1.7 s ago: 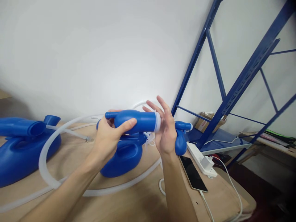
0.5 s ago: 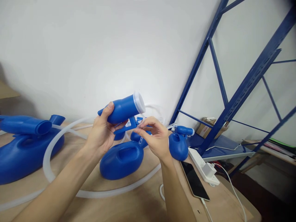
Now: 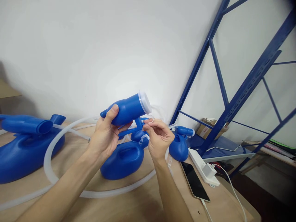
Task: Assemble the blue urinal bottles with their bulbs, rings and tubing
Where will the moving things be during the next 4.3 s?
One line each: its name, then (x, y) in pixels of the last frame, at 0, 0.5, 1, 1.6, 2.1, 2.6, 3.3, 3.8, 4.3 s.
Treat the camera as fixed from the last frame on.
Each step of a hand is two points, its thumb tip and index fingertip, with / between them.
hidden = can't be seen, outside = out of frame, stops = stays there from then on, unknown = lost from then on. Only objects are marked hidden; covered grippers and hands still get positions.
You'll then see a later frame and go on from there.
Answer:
blue bulb with white cap: (127, 110) (126, 111) (121, 110) (122, 108) (141, 124) (142, 126) (141, 131) (143, 134) (128, 119)
left hand: (120, 101)/(121, 105) (120, 102)/(120, 107) (117, 103)/(114, 108) (115, 105)/(108, 104) (143, 132)/(127, 111) (145, 129)/(127, 121) (146, 128)/(131, 124) (150, 140)/(133, 126) (140, 130)/(111, 90)
right hand: (143, 122)/(147, 125) (142, 124)/(140, 121) (138, 127)/(135, 126) (148, 119)/(147, 116) (170, 113)/(156, 105) (166, 117)/(152, 112) (171, 113)/(158, 103) (163, 112)/(144, 110) (193, 133)/(176, 124)

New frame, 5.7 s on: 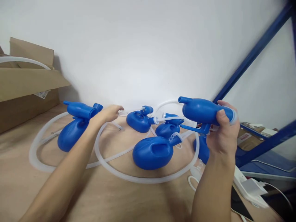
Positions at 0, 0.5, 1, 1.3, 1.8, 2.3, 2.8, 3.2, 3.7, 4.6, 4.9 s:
blue bulb with white cap: (206, 112) (192, 118) (192, 121) (192, 124) (194, 122) (193, 128) (209, 133) (207, 130) (200, 127) (223, 147) (219, 137)
translucent tube with clamp and cap: (33, 151) (55, 159) (79, 168) (63, 134) (61, 138) (58, 137) (61, 140) (63, 142) (64, 144) (62, 137) (66, 147)
right hand: (218, 109)/(218, 104) (194, 117)/(205, 104) unknown

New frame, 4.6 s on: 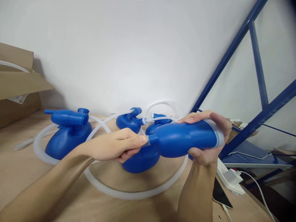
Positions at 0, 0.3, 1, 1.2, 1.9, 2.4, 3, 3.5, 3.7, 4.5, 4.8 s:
blue bulb with white cap: (185, 138) (184, 130) (186, 129) (187, 129) (176, 133) (189, 144) (180, 133) (189, 141) (187, 135) (196, 118) (193, 119)
translucent tube with clamp and cap: (37, 143) (39, 154) (41, 155) (41, 154) (38, 151) (48, 141) (28, 143) (46, 123) (43, 137) (49, 130) (50, 129)
left hand: (153, 136)/(128, 152) (140, 130)/(142, 131) (138, 124)/(141, 127) (138, 123)/(141, 128) (143, 131)/(140, 134) (160, 140)/(142, 154) (145, 134)/(140, 136) (156, 137)/(140, 151) (152, 130)/(144, 138) (135, 106)/(143, 109) (137, 110)/(140, 115)
right hand: (187, 149)/(216, 114) (183, 139)/(210, 107) (182, 138)/(209, 111) (185, 136)/(210, 111) (173, 141)/(188, 120) (184, 153)/(201, 128) (180, 133)/(191, 111) (190, 148)/(203, 121) (183, 141)/(205, 113) (198, 120)/(224, 106) (192, 122)/(219, 106)

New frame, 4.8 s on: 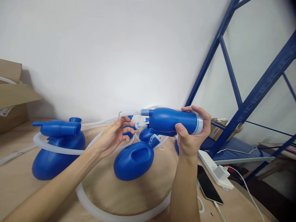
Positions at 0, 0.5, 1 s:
blue bulb with white cap: (173, 121) (165, 125) (157, 129)
translucent tube with clamp and cap: (37, 138) (39, 141) (35, 147)
left hand: (125, 116)/(129, 120) (135, 126)/(133, 131) (143, 133)/(137, 144)
right hand: (172, 123)/(191, 108) (163, 128)/(176, 113) (160, 138)/(165, 126)

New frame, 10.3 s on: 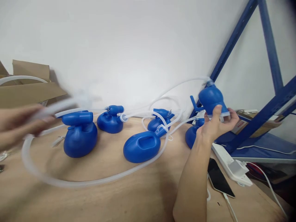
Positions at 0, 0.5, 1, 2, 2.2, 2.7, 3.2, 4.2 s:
blue bulb with white cap: (213, 100) (154, 103) (148, 109) (150, 109) (149, 111) (152, 116) (153, 116) (132, 129)
translucent tube with clamp and cap: (60, 113) (63, 139) (57, 159) stops
blue urinal bottle with uncapped bulb: (80, 139) (80, 139) (80, 139) (111, 144) (111, 143) (119, 143) (111, 144) (105, 149)
blue urinal bottle without bulb: (142, 147) (142, 147) (142, 147) (147, 146) (147, 147) (153, 153) stops
right hand: (217, 106)/(226, 110) (154, 105)/(158, 99) (153, 114)/(150, 106) (153, 112)/(160, 106) (152, 114)/(159, 107) (155, 117)/(161, 112) (155, 117)/(161, 115) (196, 192)/(193, 186)

